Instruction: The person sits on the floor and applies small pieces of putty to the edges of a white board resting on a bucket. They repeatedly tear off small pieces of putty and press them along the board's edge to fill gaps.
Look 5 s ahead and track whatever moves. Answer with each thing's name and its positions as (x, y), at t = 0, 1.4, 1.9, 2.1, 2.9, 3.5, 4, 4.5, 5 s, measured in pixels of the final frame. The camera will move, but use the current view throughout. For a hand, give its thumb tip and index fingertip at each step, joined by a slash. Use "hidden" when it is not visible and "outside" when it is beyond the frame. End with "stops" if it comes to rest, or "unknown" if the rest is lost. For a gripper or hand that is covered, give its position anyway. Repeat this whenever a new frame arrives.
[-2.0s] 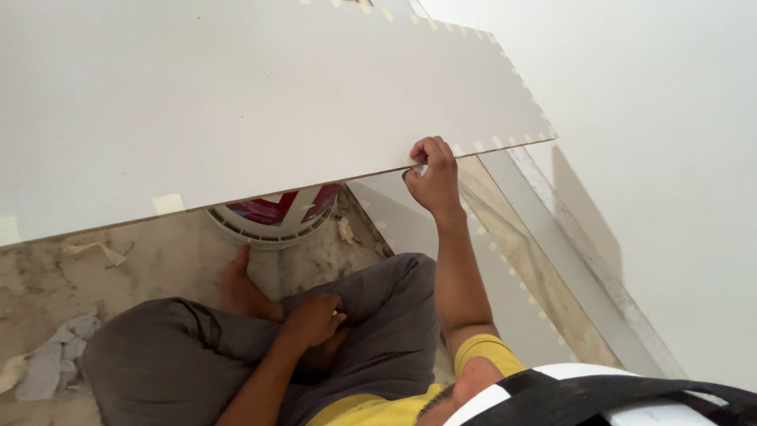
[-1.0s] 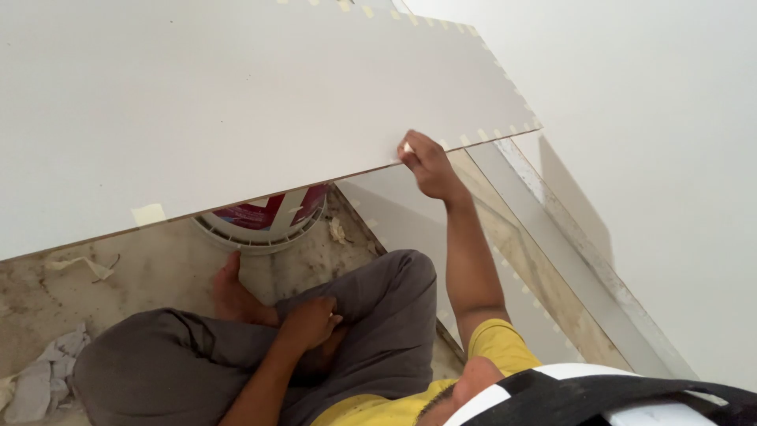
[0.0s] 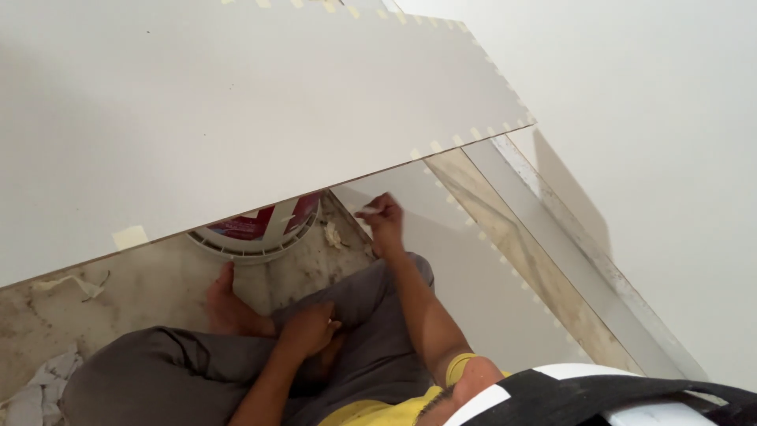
crumpled wad of cream masking tape: (331, 322) (299, 265) (299, 271) (302, 268) (306, 298) (322, 310) stops
strip of cream masking tape: (369, 211) (330, 246) hidden hidden hidden hidden hidden hidden hidden
strip of cream masking tape: (415, 154) (415, 154) (415, 154) (415, 154) (404, 141) (401, 142) (410, 125) (376, 199) (388, 174)
left hand: (338, 324)/(329, 318) (298, 268)/(288, 260) (304, 274)/(294, 264) (309, 273)/(294, 259) (312, 291)/(308, 287) (325, 303)/(326, 298) stops
right hand: (361, 219)/(372, 213) (321, 251)/(326, 249) (308, 280)/(298, 257) (314, 263)/(312, 254) (386, 152)/(408, 136) (398, 145)/(409, 142) (401, 128)/(406, 132) (392, 181)/(380, 193) (391, 161)/(389, 172)

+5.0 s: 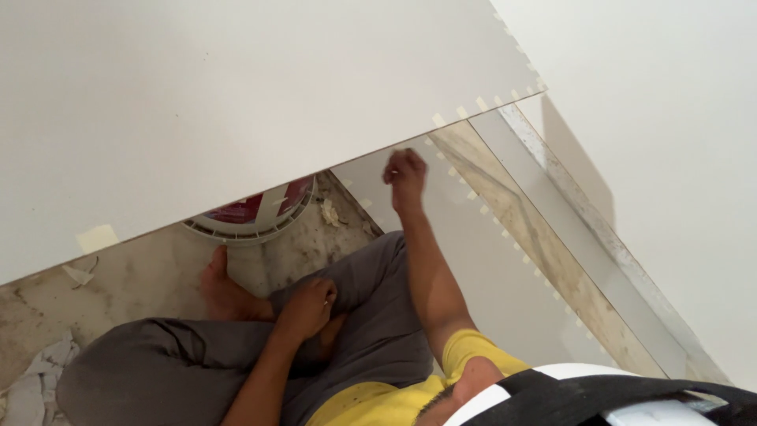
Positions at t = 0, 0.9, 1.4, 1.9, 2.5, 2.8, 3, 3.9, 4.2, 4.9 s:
crumpled wad of cream masking tape: (326, 301) (277, 263) (309, 252) (290, 277) (286, 285) (282, 285) (280, 283) (278, 264) (258, 247) (260, 264)
wide strip of cream masking tape: (97, 238) (97, 238) (97, 238) (8, 252) (3, 240) outside outside (174, 282) (238, 263) (249, 267)
left hand: (331, 295)/(332, 294) (273, 251)/(244, 226) (132, 255)/(64, 264) (38, 219)/outside (62, 204)/outside (26, 228)/outside outside (188, 275)/(178, 269) (225, 266)/(222, 264) (228, 257)/(225, 247)
right hand: (397, 152)/(395, 164) (282, 261)/(272, 257) (299, 236)/(314, 237) (272, 270)/(296, 266) (268, 302)/(284, 288) (269, 304)/(279, 288) (266, 301)/(275, 285) (253, 275)/(265, 266) (257, 253)/(255, 241) (260, 267)/(264, 262)

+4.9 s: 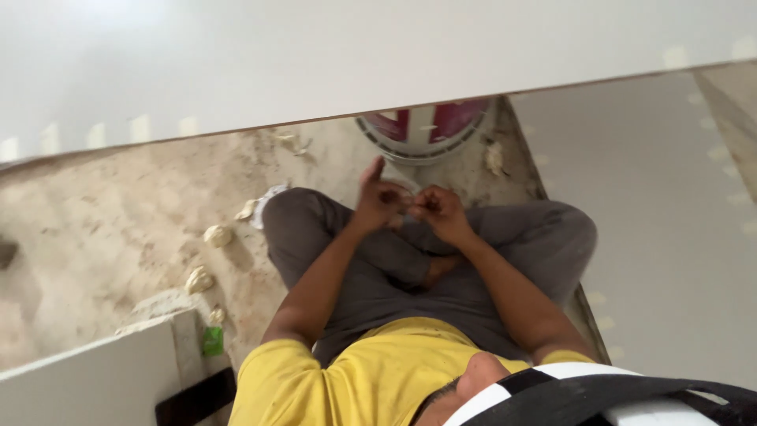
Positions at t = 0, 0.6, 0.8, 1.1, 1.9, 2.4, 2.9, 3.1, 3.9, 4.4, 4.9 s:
crumpled wad of cream masking tape: (416, 204) (401, 196) (401, 219) (403, 223) (403, 228) (401, 230) (401, 228) (401, 228) (400, 230) (401, 220) (398, 209)
strip of cream masking tape: (188, 125) (188, 125) (188, 125) (188, 125) (163, 114) (156, 116) (158, 108) (148, 112) (148, 144) (226, 173) (380, 210)
left hand: (396, 191)/(396, 182) (388, 185)/(386, 181) (396, 213)/(396, 190) (388, 217)/(385, 184) (226, 106)/(167, 100) (223, 100)/(146, 93) (226, 100)/(142, 88) (208, 117)/(139, 97) (179, 130)/(148, 114) (237, 157)/(230, 148) (378, 200)/(370, 195)
right hand: (413, 205)/(417, 202) (401, 201)/(404, 191) (403, 215)/(399, 202) (403, 235)/(392, 220) (398, 237)/(398, 227) (397, 238)/(397, 227) (396, 237)/(396, 226) (396, 237)/(395, 226) (396, 239)/(393, 229) (399, 230)/(394, 219) (395, 219)/(392, 201)

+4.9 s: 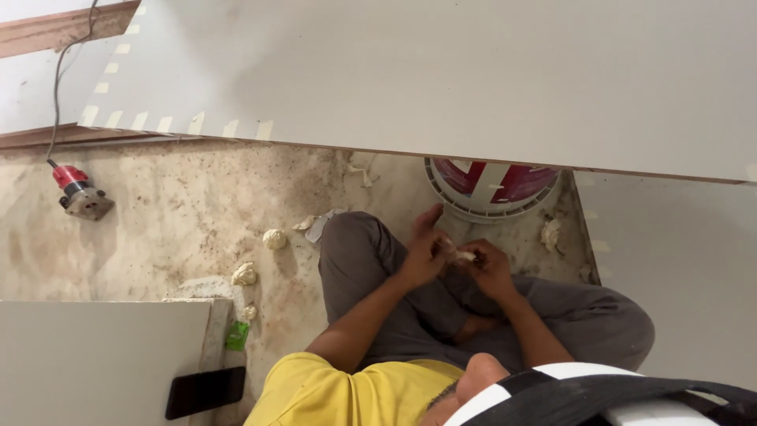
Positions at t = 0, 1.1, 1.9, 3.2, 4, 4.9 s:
crumpled wad of cream masking tape: (465, 256) (476, 271) (468, 264) (466, 271) stops
strip of cream masking tape: (265, 130) (265, 130) (265, 130) (265, 128) (266, 128) (249, 131)
left hand: (449, 242)/(443, 235) (469, 258)/(467, 243) (248, 160)/(196, 121) (281, 131)/(264, 123) (290, 141)/(260, 122) (253, 122)/(247, 121)
right hand: (459, 265)/(460, 248) (470, 278)/(481, 248) (461, 269)/(466, 260) (460, 280)/(464, 270) stops

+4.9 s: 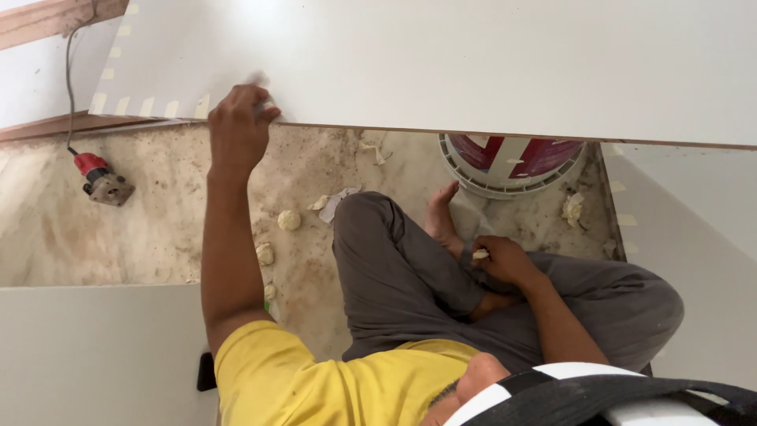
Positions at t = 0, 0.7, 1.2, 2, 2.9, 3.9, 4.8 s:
crumpled wad of cream masking tape: (480, 254) (479, 255) (491, 237) (480, 263) (498, 258) (497, 251) (491, 262)
strip of cream masking tape: (263, 109) (412, 201) (480, 242) (474, 246) hidden hidden hidden
left hand: (267, 101)/(260, 100) (329, 153)/(303, 139) (478, 242)/(471, 231) (474, 252)/(475, 248) (483, 279)/(485, 243) (487, 252)/(487, 247) (206, 109)/(197, 106)
right hand: (473, 263)/(478, 253) (473, 263)/(476, 252) (488, 245)/(489, 228) (476, 269)/(480, 244) (478, 259)/(481, 243) (492, 256)/(493, 240) (479, 266)/(482, 261)

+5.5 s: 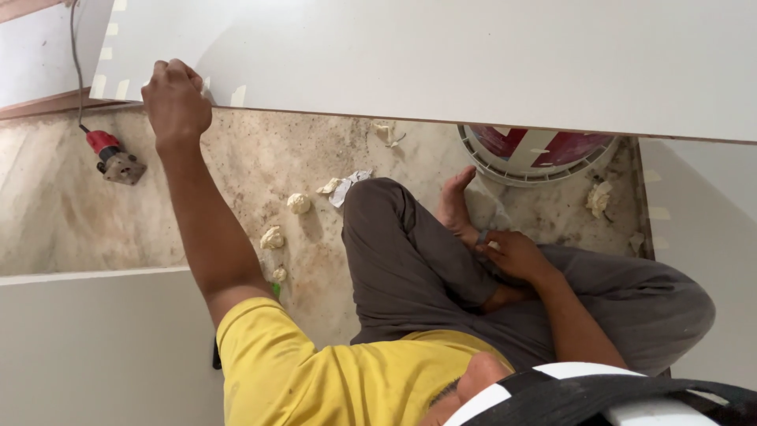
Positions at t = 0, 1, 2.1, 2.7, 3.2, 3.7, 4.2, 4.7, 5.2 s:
crumpled wad of cream masking tape: (492, 245) (490, 247) (491, 243) (509, 228) (487, 238) (474, 231) (484, 228) (480, 235) (480, 235)
creased strip of cream masking tape: (206, 90) hidden (218, 129) (369, 174) (467, 234) hidden hidden hidden hidden
strip of cream masking tape: (238, 96) (238, 96) (238, 96) (238, 96) (238, 96) (238, 96) (219, 55) (220, 59) hidden
left hand: (192, 87)/(194, 88) (202, 84)/(194, 75) (235, 115)/(229, 111) (383, 182)/(373, 167) (472, 232)/(470, 224) (437, 206)/(430, 180) (221, 38)/(219, 43) (219, 39)/(222, 52) (228, 48)/(230, 71)
right hand: (479, 250)/(485, 245) (478, 251)/(483, 247) (478, 249)/(486, 244) (495, 230)/(496, 220) (480, 240)/(483, 217) (470, 236)/(475, 204) (479, 232)/(483, 223) (480, 242)/(478, 231) (481, 244)/(473, 234)

